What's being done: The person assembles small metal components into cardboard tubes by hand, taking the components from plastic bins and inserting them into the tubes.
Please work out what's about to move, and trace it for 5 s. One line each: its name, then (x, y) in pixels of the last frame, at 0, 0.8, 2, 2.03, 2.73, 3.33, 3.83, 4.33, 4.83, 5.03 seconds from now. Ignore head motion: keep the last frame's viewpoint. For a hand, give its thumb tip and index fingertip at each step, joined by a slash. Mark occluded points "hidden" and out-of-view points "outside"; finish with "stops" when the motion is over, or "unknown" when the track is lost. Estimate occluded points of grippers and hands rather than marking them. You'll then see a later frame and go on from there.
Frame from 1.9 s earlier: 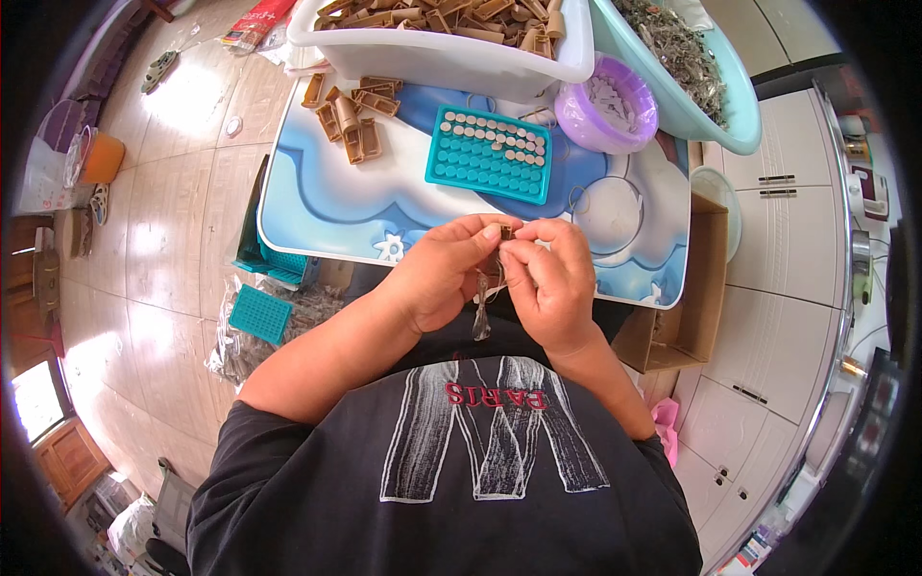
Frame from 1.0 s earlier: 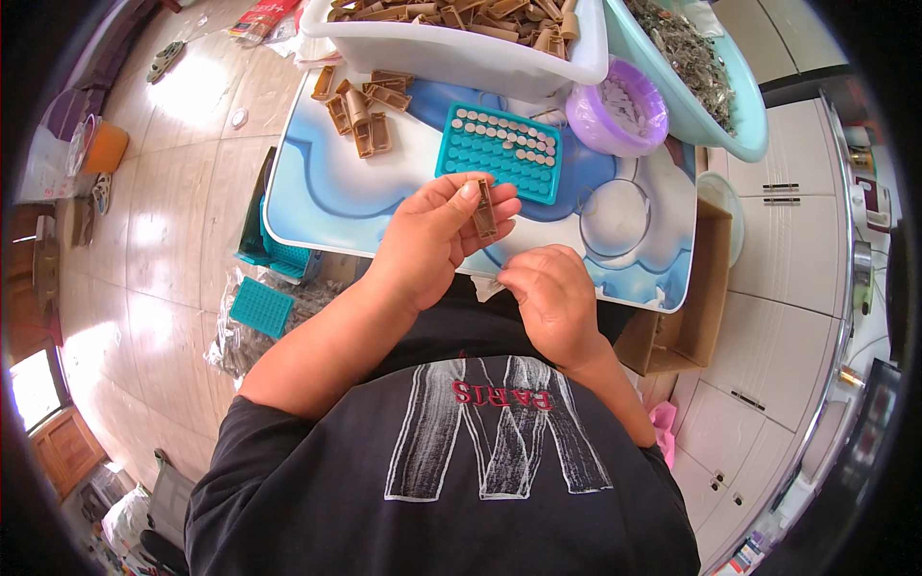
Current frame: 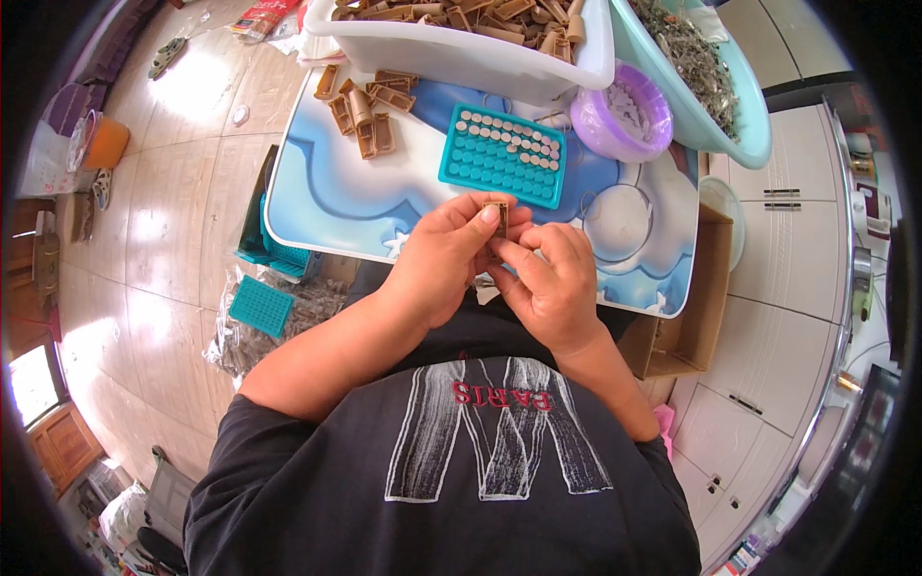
brown tube half-shell: (500, 225) (477, 203) (487, 209) stops
LED module with wire bundle: (487, 279) (487, 242) (498, 251) (497, 251) (492, 249) (495, 256) (493, 254) (490, 255) (488, 252) (495, 255)
silver button cell: (511, 148) (523, 162) (485, 173) (485, 174) hidden hidden hidden hidden hidden hidden
silver button cell: hidden (513, 153) (513, 153) (513, 153) (516, 158) (488, 189) hidden hidden hidden hidden
silver button cell: hidden hidden hidden hidden hidden hidden (542, 159) (488, 187) hidden hidden
left hand: (489, 205)/(510, 203) (466, 183)/(494, 178) (478, 190)/(498, 185) (477, 190)/(499, 185) (477, 190)/(501, 186) (479, 191)/(500, 189) (479, 190)/(500, 189) (479, 190)/(502, 189) (477, 185)/(499, 187) (476, 183)/(496, 188)
right hand: (502, 265)/(503, 247) (529, 173)/(533, 162) (504, 198)/(502, 183) (504, 200)/(501, 185) (520, 167)/(523, 156) (501, 195)/(508, 189) (545, 170)/(551, 159) (504, 190)/(513, 183) (490, 203)/(494, 190) (498, 202)/(496, 182)

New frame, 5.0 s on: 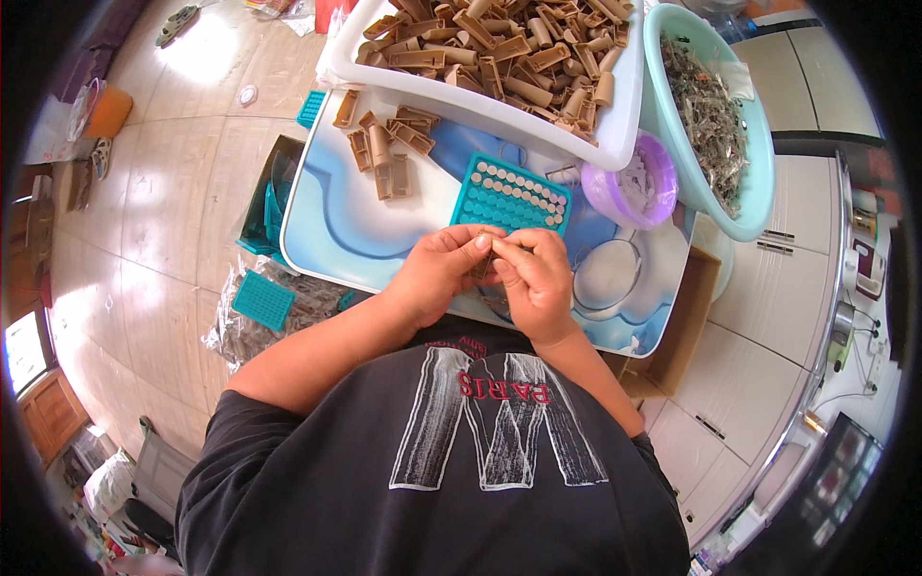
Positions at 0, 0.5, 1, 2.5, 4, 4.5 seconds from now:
brown tube half-shell: (486, 262) (478, 275) (471, 268) (497, 257) (514, 247) (506, 252)
brown tube half-shell: (379, 144) (379, 144) hidden (511, 261) (518, 244) (509, 252)
left hand: (482, 231)/(500, 234) (483, 244)/(499, 251) (474, 236)/(494, 245) (495, 209)/(531, 233) (511, 238)/(522, 209) (504, 229)/(519, 225)
right hand: (500, 256)/(501, 239) (433, 184)/(422, 154) (393, 157)/(376, 132) (497, 290)/(534, 203) (505, 272)/(527, 268) (500, 279)/(514, 269)

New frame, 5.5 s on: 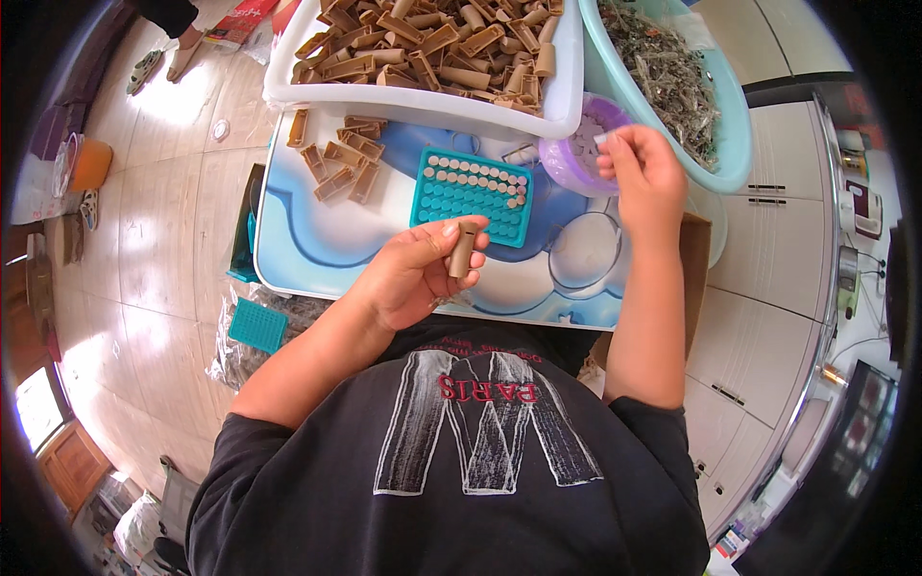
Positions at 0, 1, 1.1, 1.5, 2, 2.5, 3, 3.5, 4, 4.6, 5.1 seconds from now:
brown tube half-shell: (461, 252) (480, 262) (483, 263) (486, 263) (486, 249) (502, 264) (700, 308) hidden hidden hidden hidden
LED module with wire bundle: (439, 300) (455, 300) (463, 304) (469, 301) (478, 296) (489, 308) (680, 308) hidden hidden hidden hidden
brown tube half-shell: (462, 249) (481, 260) (484, 261) (487, 262) (487, 247) (503, 263) (703, 305) hidden hidden hidden hidden
tangled bunch of wired LED modules: hidden hidden hidden hidden hidden hidden hidden hidden (684, 113) (772, 74) (774, 60)
small white plastic tab: (601, 140) (493, 247) (496, 248) (498, 245) hidden hidden hidden hidden hidden hidden hidden
left hand: (448, 220)/(477, 218) (475, 236)/(502, 235) (476, 235)/(500, 235) (478, 234)/(498, 232) (470, 219)/(477, 224) (490, 233)/(492, 236) (421, 231)/(426, 228) (428, 250)/(427, 251) (430, 255)/(429, 253) stops
right hand: (605, 142)/(603, 144) (500, 254)/(506, 246) (501, 252)/(508, 245) (504, 250)/(512, 241) (490, 268)/(519, 265) (490, 275)/(517, 281) (706, 308)/(685, 313) (733, 248)/(735, 243) (673, 116)/(690, 89) (789, 54)/(793, 47) (794, 38)/(800, 33)

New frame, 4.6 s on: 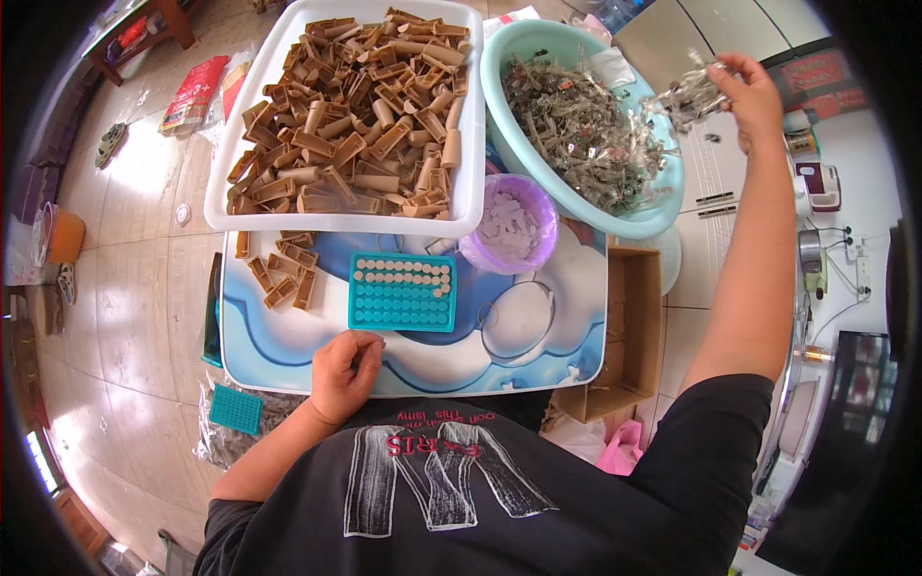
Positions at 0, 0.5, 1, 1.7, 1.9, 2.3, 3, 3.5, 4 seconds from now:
tangled bunch of wired LED modules: (689, 98) (689, 83) (763, 184) (544, 311) (539, 303) stops
LED module with wire bundle: hidden hidden hidden hidden (607, 276) (576, 311) (400, 353) (393, 376) (405, 355)
left hand: (376, 347)/(374, 345) (375, 346)/(374, 345) (376, 342)/(374, 340) (374, 343)/(375, 339) (375, 344)/(375, 340) (382, 348)/(382, 336) (376, 301)/(396, 309) (382, 307)/(400, 319) (390, 325)/(413, 333)
right hand: (708, 67)/(713, 56) (711, 47)/(719, 38) (828, 166)/(835, 150) (588, 291)/(599, 289) (626, 286)/(632, 284) (610, 295)/(615, 293) (436, 377)/(442, 374) (431, 346)/(428, 328) (422, 342)/(425, 334)

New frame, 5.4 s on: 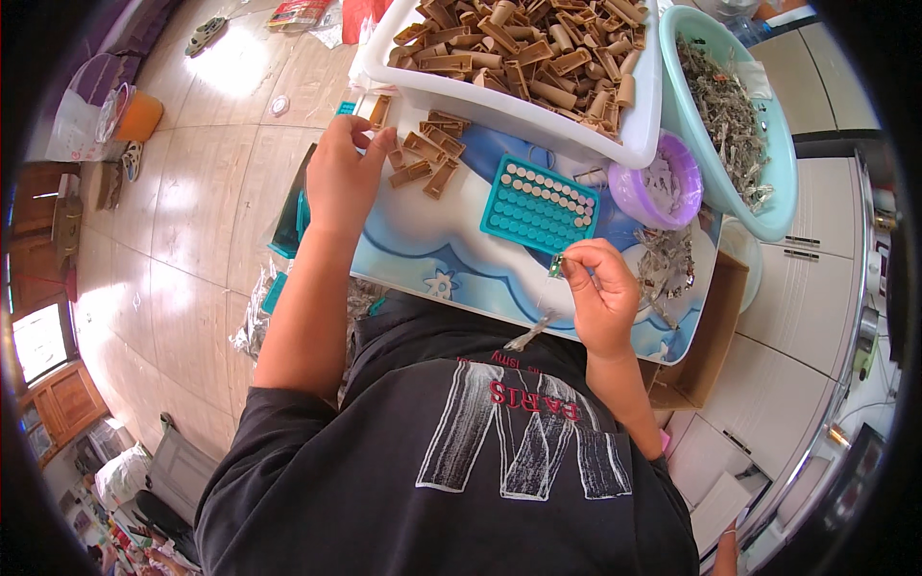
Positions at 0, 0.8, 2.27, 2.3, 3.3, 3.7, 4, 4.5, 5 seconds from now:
LED module with wire bundle: (547, 300) (519, 283) (518, 280) (518, 281) (507, 276) (511, 272) stops
silver button cell: hidden hidden (579, 224) (579, 224) (578, 219) (532, 250) (527, 246) stops
left hand: (395, 135)/(371, 132) (523, 243)/(537, 232) (515, 227)/(518, 214) (514, 226)/(518, 214) (509, 227)/(518, 215) (513, 229)/(521, 222) stops
right hand: (562, 261)/(566, 258) (545, 258)/(553, 253) (524, 282)/(537, 273) (522, 283)/(534, 271) (581, 227)/(583, 215) (537, 256)/(546, 243) (531, 262)/(535, 247) (549, 247)/(554, 235) (591, 223)/(596, 214)

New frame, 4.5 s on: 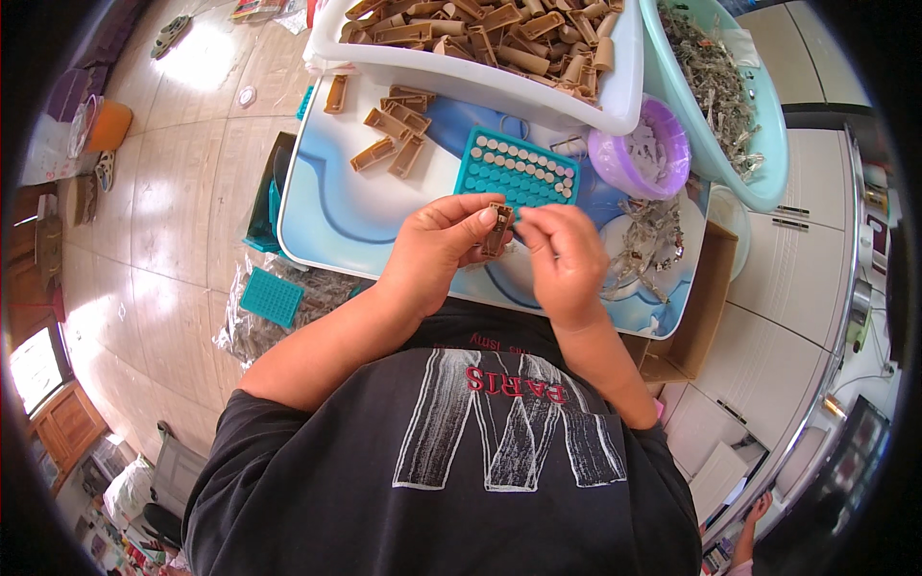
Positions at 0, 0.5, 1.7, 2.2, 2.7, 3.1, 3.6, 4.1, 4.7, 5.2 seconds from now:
LED module with wire bundle: (493, 251) (490, 250) (486, 256) (488, 258) (479, 262) (437, 259) (394, 242) (470, 265) (479, 267) hidden
brown tube half-shell: (497, 229) (491, 229) (492, 232) (493, 237) (485, 237) (423, 223) (368, 202) (473, 225) (488, 234) (489, 237)
brown tube half-shell: (406, 156) (406, 156) (406, 156) (406, 156) (406, 156) (406, 156) (498, 214) (567, 265) (540, 256) (498, 240)
silver button cell: (568, 193) (566, 186) (498, 215) hidden hidden hidden hidden hidden hidden hidden
silver button cell: hidden hidden (559, 184) (503, 218) (489, 215) hidden hidden hidden hidden hidden
left hand: (489, 208)/(498, 200) (487, 206)/(495, 198) (482, 207)/(494, 201) (489, 213)/(502, 208) (481, 213)/(494, 208) (418, 199)/(432, 193) (352, 178)/(369, 164) (469, 194)/(485, 191) (477, 194)/(500, 202) (481, 198)/(517, 206)
right hand: (527, 222)/(532, 209) (572, 194)/(577, 185) (564, 191)/(569, 181) (511, 223)/(523, 220) (496, 224)/(504, 216) (457, 195)/(457, 169) (427, 183)/(436, 177) (583, 248)/(575, 243) (525, 286)/(572, 213) (498, 270)/(524, 188)

